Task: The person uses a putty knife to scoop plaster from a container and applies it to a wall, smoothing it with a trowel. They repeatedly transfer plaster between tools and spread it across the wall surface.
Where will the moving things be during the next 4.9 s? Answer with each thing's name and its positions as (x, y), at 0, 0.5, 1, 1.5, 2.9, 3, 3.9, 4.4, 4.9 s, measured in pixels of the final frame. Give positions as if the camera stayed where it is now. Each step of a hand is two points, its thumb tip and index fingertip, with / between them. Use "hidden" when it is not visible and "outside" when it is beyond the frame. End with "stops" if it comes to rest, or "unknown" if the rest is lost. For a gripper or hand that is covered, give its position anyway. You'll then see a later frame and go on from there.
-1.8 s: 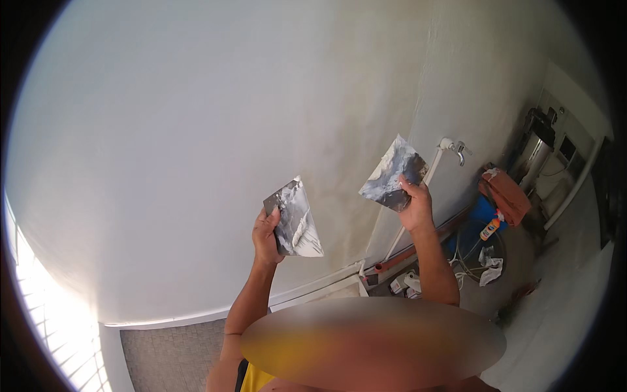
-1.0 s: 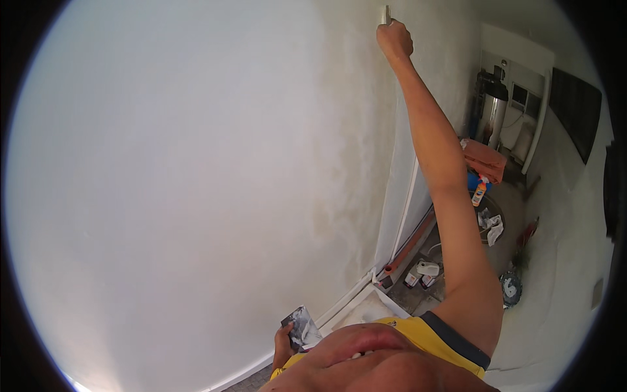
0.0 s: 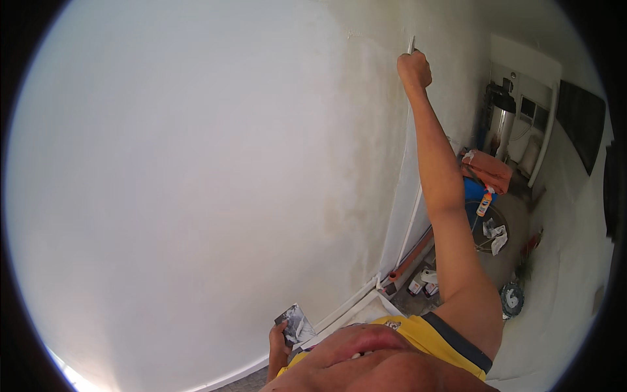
rectangular metal plaster scraper: (294, 325) (300, 317) (299, 314) (299, 311) stops
rectangular metal plaster scraper: (411, 46) (284, 2) (348, 10) (412, 56) hidden hidden outside outside outside
left hand: (287, 321)/(290, 318) (292, 314)/(297, 311) (291, 311)/(294, 306) (293, 306)/(296, 301) stops
right hand: (404, 56)/(405, 53) (300, 23)/(297, 10) outside (410, 44)/(413, 45) outside outside (297, 8)/outside outside outside

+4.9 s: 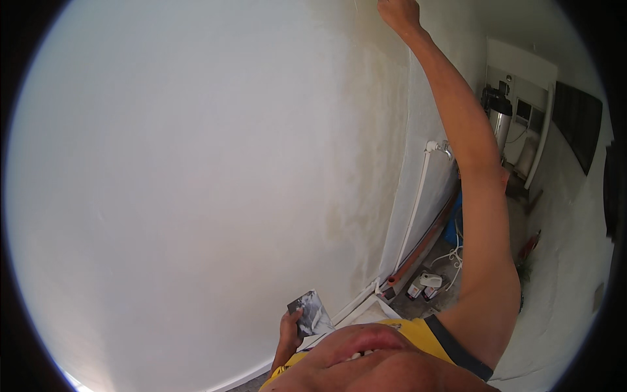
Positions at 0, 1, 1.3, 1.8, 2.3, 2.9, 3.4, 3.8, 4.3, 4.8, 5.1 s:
rectangular metal plaster scraper: (352, 5) (357, 16) (309, 11) (329, 96) (241, 27) (325, 92) (314, 31) (327, 38) (343, 47) outside (335, 100)
right hand: outside (359, 36)/(362, 27) (325, 14)/outside (343, 94)/(320, 80) (260, 49)/(265, 29) (349, 86)/(318, 74) (333, 36)/(303, 19) outside (361, 50)/(331, 34) (329, 2)/outside (350, 99)/(328, 86)

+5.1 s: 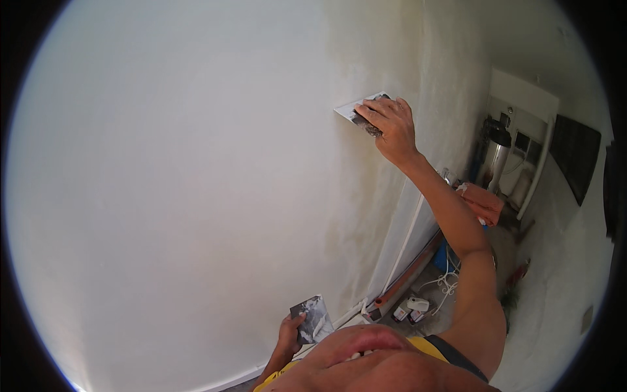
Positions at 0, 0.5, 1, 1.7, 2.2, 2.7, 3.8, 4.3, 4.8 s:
rectangular metal plaster scraper: (312, 320) (312, 322) (323, 278) (324, 285) (315, 294) (314, 295) (403, 286) (418, 276) (419, 307)
rectangular metal plaster scraper: (364, 113) (362, 37) (375, 240) (382, 162) (383, 121) (416, 66) (455, 266) (449, 310) (446, 313)
left hand: (304, 314)/(308, 310) (303, 316)/(306, 311) (311, 275)/(321, 267) (311, 281)/(316, 272) (303, 292)/(309, 283) (302, 293)/(307, 284) (400, 280)/(401, 275) (414, 268)/(424, 268) (411, 313)/(418, 306)
right hand: (377, 114)/(361, 98) (372, 42)/(355, 29) (379, 250)/(371, 232) (394, 32)/(388, 17) (392, 120)/(382, 105) (419, 74)/(415, 59) (459, 260)/(452, 258) (445, 313)/(446, 302) (455, 304)/(449, 300)

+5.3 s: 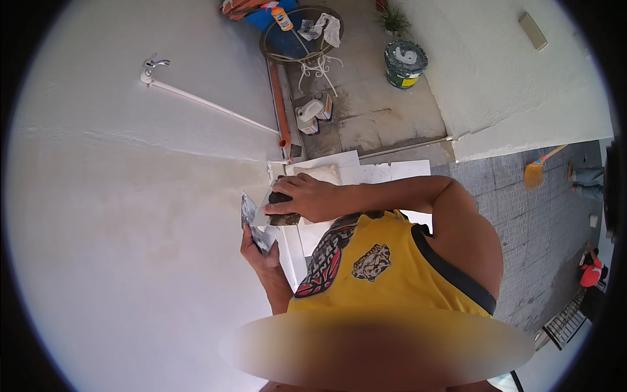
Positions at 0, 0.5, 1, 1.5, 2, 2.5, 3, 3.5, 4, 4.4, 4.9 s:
rectangular metal plaster scraper: (258, 225) (215, 227) (186, 275) (149, 361) hidden hidden hidden hidden (216, 322) (263, 310) (253, 311)
rectangular metal plaster scraper: (278, 203) (246, 217) (247, 226) (113, 130) (34, 126) hidden (21, 164) hidden (20, 199) (35, 134) (26, 219)
left hand: (240, 227)/(249, 211) (208, 236)/(208, 227) (185, 283)/(180, 273) (148, 387)/(134, 368) unknown
right hand: (297, 209)/(269, 212) (270, 201)/(244, 215) (253, 228)/(233, 235) (117, 140)/(116, 141) (43, 125)/(37, 116) (38, 133)/(34, 124) (37, 164)/(23, 157) (31, 165)/(24, 151) (38, 191)/(21, 197) (37, 147)/(38, 134) (43, 226)/(31, 216)

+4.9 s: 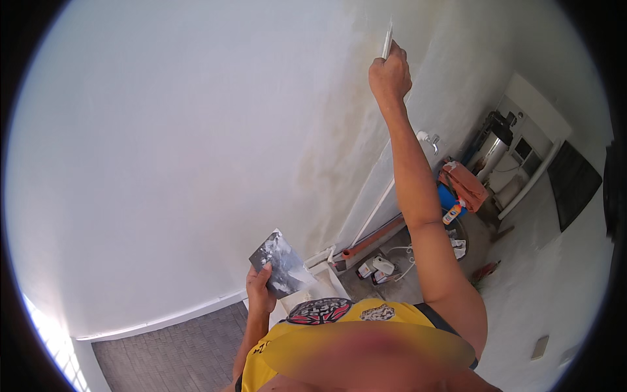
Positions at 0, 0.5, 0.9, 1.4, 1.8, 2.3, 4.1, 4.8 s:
rectangular metal plaster scraper: (281, 265) (284, 254) (307, 245) (294, 262) (290, 260) (293, 258) (283, 247) (344, 223)
rectangular metal plaster scraper: (388, 43) (314, 32) (373, 51) (363, 10) (399, 52) (319, 30) (302, 97) (367, 216)
left hand: (268, 266)/(270, 253) (271, 252)/(274, 240) (293, 243)/(295, 230) (285, 261)/(285, 250) (280, 260)/(281, 249) (283, 257)/(284, 246) (269, 242)/(275, 236) (335, 232)/(342, 222)
right hand: (380, 61)/(386, 48) (334, 56)/(334, 35) (381, 61)/(378, 42) (361, 32)/(371, 20) (391, 72)/(399, 57) (323, 52)/(331, 30) (318, 109)/(316, 87) (373, 215)/(366, 209)

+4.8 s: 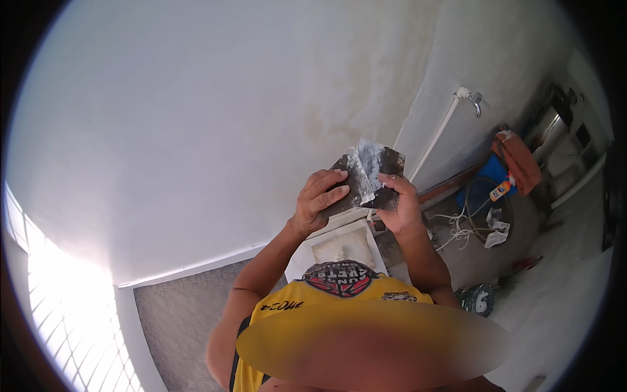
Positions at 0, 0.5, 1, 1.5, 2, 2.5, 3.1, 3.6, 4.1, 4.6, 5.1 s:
rectangular metal plaster scraper: (345, 182) (293, 224) (272, 239) (267, 251) (275, 231) (270, 242) (270, 245) (272, 244) (274, 234) (269, 244) (292, 219)
rectangular metal plaster scraper: (380, 176) outside outside outside (277, 0) outside outside (460, 4) outside (437, 7) (273, 29)
left hand: (335, 191)/(341, 181) (289, 224)/(289, 222) (265, 235)/(267, 237) (260, 246)/(263, 250) (266, 227)/(270, 229) (260, 236)/(264, 235) (260, 237)/(264, 240) (260, 239)/(264, 239) (263, 230)/(266, 230) (258, 239)/(261, 236) (276, 213)/(283, 211)
right hand: (387, 177)/(380, 168) (424, 12)/(429, 3) outside (433, 8)/(441, 0) (298, 14)/outside outside outside (448, 7)/(452, 7) outside (427, 11)/(437, 5) (300, 36)/(286, 14)

